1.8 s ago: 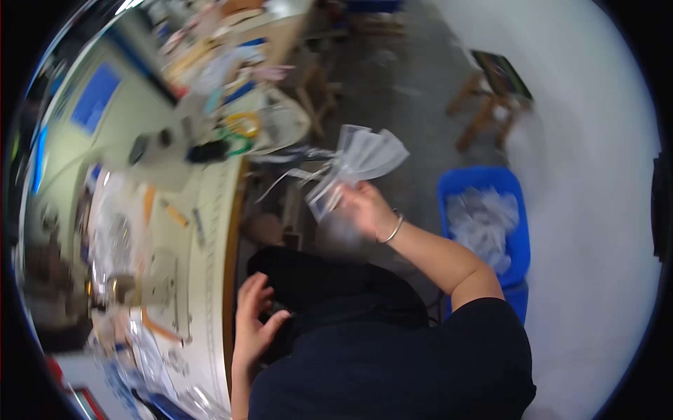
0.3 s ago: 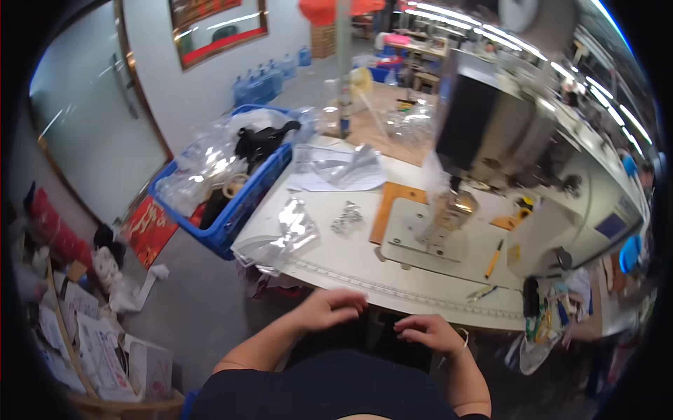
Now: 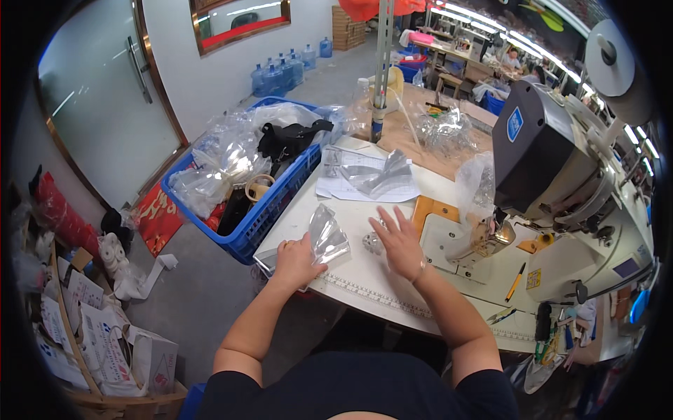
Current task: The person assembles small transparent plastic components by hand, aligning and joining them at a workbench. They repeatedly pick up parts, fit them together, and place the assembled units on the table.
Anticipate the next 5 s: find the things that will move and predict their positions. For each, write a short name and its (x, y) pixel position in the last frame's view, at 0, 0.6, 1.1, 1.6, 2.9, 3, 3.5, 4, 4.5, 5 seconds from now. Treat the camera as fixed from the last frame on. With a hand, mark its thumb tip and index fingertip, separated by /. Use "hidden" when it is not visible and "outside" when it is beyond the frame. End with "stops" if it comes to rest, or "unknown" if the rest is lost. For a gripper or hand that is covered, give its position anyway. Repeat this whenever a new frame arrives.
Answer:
small cluster of silver ornaments: (373, 243) (487, 276) hidden hidden hidden hidden hidden hidden hidden hidden
plastic bag of silver ornaments: (476, 189) (476, 189) (476, 189) (495, 188) hidden hidden hidden hidden (491, 190) (492, 189)
large bunch of silver ornaments: hidden hidden hidden hidden hidden hidden (509, 250) (503, 285) stops
left hand: (324, 266)/(309, 239) (313, 266)/(305, 235) (400, 302)/(400, 290) (401, 300)/(401, 288) (468, 208)/(460, 198) (469, 200)/(462, 197) (474, 191)/(470, 190) (476, 200)/(476, 200) (482, 205)/(486, 215) (473, 173)/(481, 188)
right hand: (387, 245)/(375, 226) (486, 283)/(485, 268) (488, 206)/(490, 187) (485, 199)/(491, 178) (520, 218)/(523, 204) (519, 215)/(521, 202) (513, 246)/(515, 234) (507, 222)/(511, 214) (494, 200)/(498, 196) (511, 217)/(515, 212)

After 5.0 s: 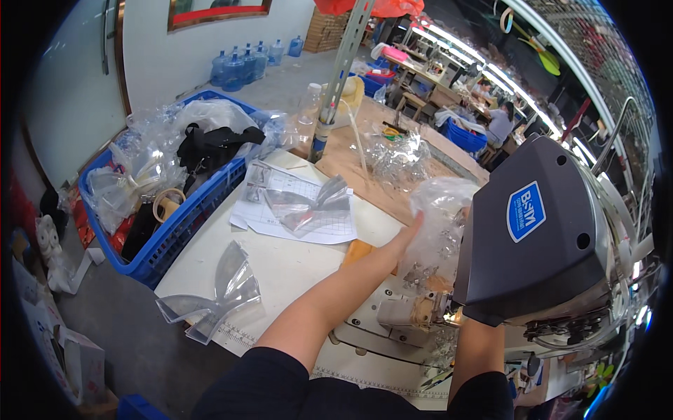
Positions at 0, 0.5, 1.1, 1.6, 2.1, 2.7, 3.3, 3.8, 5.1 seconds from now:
plastic bag of silver ornaments: (440, 229) (425, 227) (444, 249) (469, 282) stops
metal thread snips: (436, 379) (436, 379) (436, 379) (436, 379) (436, 379) (436, 379) outside outside (477, 362)
left hand: (420, 212)/(427, 227) (426, 199)/(420, 204) (384, 248)/(383, 235) (408, 392)/(418, 385) (412, 389)/(418, 387) outside (445, 418)/(444, 419) outside (295, 404)/(304, 400)
right hand: (457, 260)/(462, 255) (478, 306)/(482, 302) (460, 292)/(469, 278) (448, 343)/(464, 320) outside outside (355, 418)/(353, 419) (354, 419)/(354, 419) (471, 366)/(479, 361)

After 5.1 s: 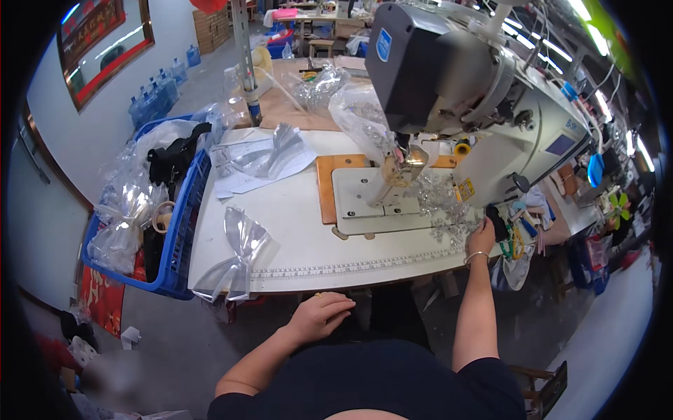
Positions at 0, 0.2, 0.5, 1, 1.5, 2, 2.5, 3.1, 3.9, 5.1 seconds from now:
plastic bag of silver ornaments: (363, 121) (363, 121) (363, 121) (377, 120) (387, 120) (393, 120) (386, 121) (395, 133) hidden hidden
left hand: (347, 315)/(352, 305) (345, 315)/(348, 306) (283, 278)/(281, 272) (336, 139)/(330, 141) (358, 150)/(357, 154) (366, 107)/(374, 112) (448, 112)/(453, 112) (372, 112)/(366, 109) (376, 103)/(376, 105) (315, 280)/(312, 273)
right hand: (482, 224)/(487, 218) (487, 223)/(492, 219) (488, 223)/(494, 216) (414, 131)/(427, 127) (401, 140)/(411, 130) (390, 128)/(398, 119) (459, 150)/(469, 142) (463, 135)/(472, 129) unknown

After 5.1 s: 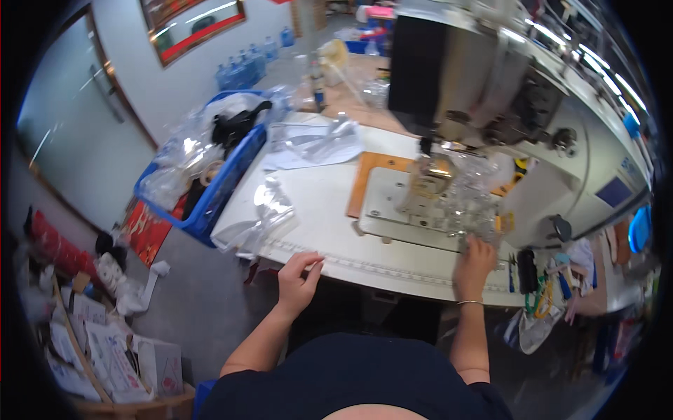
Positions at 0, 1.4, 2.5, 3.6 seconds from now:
thin stack of clear bow-shaped plastic pieces: (261, 222) (304, 209) (307, 207) (340, 215)
left hand: (318, 264)/(317, 256) (316, 228)/(301, 199) (319, 220)/(308, 196) (343, 230)/(336, 202)
right hand: (466, 256)/(469, 240) (348, 259)/(350, 250) (342, 218)/(345, 211) (352, 206)/(354, 195)

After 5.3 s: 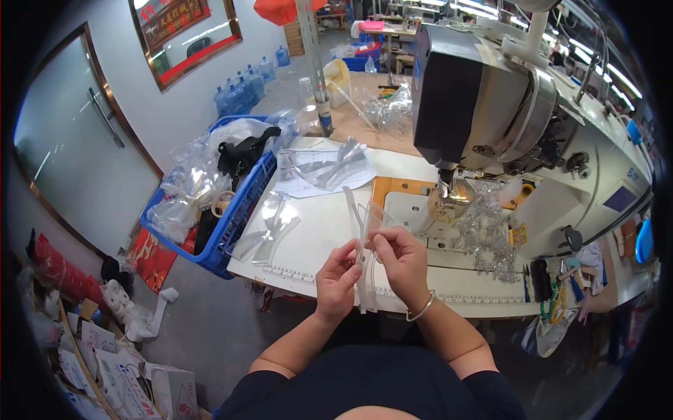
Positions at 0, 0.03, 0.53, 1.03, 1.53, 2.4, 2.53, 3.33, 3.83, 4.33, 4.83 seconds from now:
thin stack of clear bow-shaped plastic pieces: (366, 250) (366, 250) (363, 251) (365, 252) (372, 269) (347, 289) stops
thick stack of clear bow-shaped plastic pieces: (332, 168) (332, 168) (332, 168) (332, 168) (332, 168) (319, 143) (322, 177) (346, 213) (351, 218) stops
left hand: (361, 270)/(355, 241) (361, 269)/(355, 241) (362, 269)/(358, 241) (361, 270)/(359, 242) (371, 282)/(365, 253) (324, 149)/(310, 130) (331, 195)/(307, 164) (357, 254)/(342, 214) (361, 258)/(346, 219) stops
right hand: (373, 242)/(372, 238) (374, 241)/(373, 237) (369, 245)/(370, 236) (373, 245)/(372, 238) (397, 263)/(409, 242) (373, 208)/(374, 199) (346, 195)/(347, 174) (361, 226)/(359, 211) (366, 233)/(364, 222) (361, 237)/(362, 225) (365, 233)/(367, 223)

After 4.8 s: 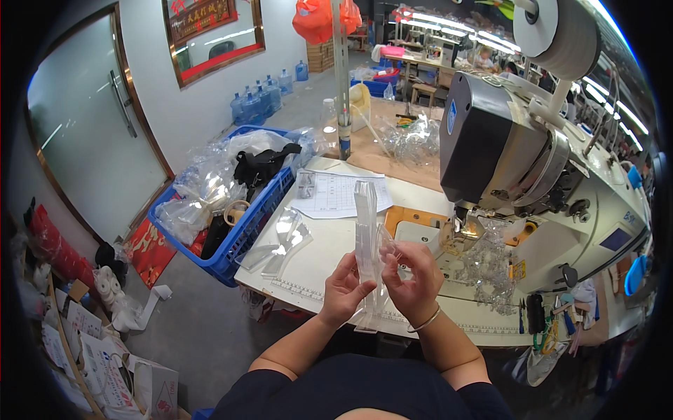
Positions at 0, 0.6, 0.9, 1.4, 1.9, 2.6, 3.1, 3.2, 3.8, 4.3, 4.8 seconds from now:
thick stack of clear bow-shaped plastic pieces: (367, 244) (367, 244) (367, 243) (367, 244) (373, 243) (374, 237) (371, 236) (371, 236) (281, 155) (275, 236) (275, 244)
a few clear bow-shaped plastic sheets: hidden hidden hidden hidden hidden hidden hidden hidden (436, 290) (427, 291) (398, 272)
left hand: (374, 285)/(364, 247) (373, 285)/(363, 246) (374, 283)/(363, 245) (374, 285)/(363, 246) (369, 279)/(365, 245) (370, 282)/(363, 250) (368, 289)/(362, 257) (369, 290)/(361, 258) (290, 185)/(285, 161) (287, 254)/(280, 232) (398, 298)/(404, 293)
right hand: (383, 259)/(387, 249) (376, 262)/(381, 249) (382, 263)/(380, 250) (374, 263)/(377, 252) (388, 255)/(393, 246) (396, 262)/(402, 256) (390, 275)/(398, 269) (390, 275)/(397, 270) (476, 266)/(477, 263) (459, 259)/(456, 258) (431, 266)/(429, 260)

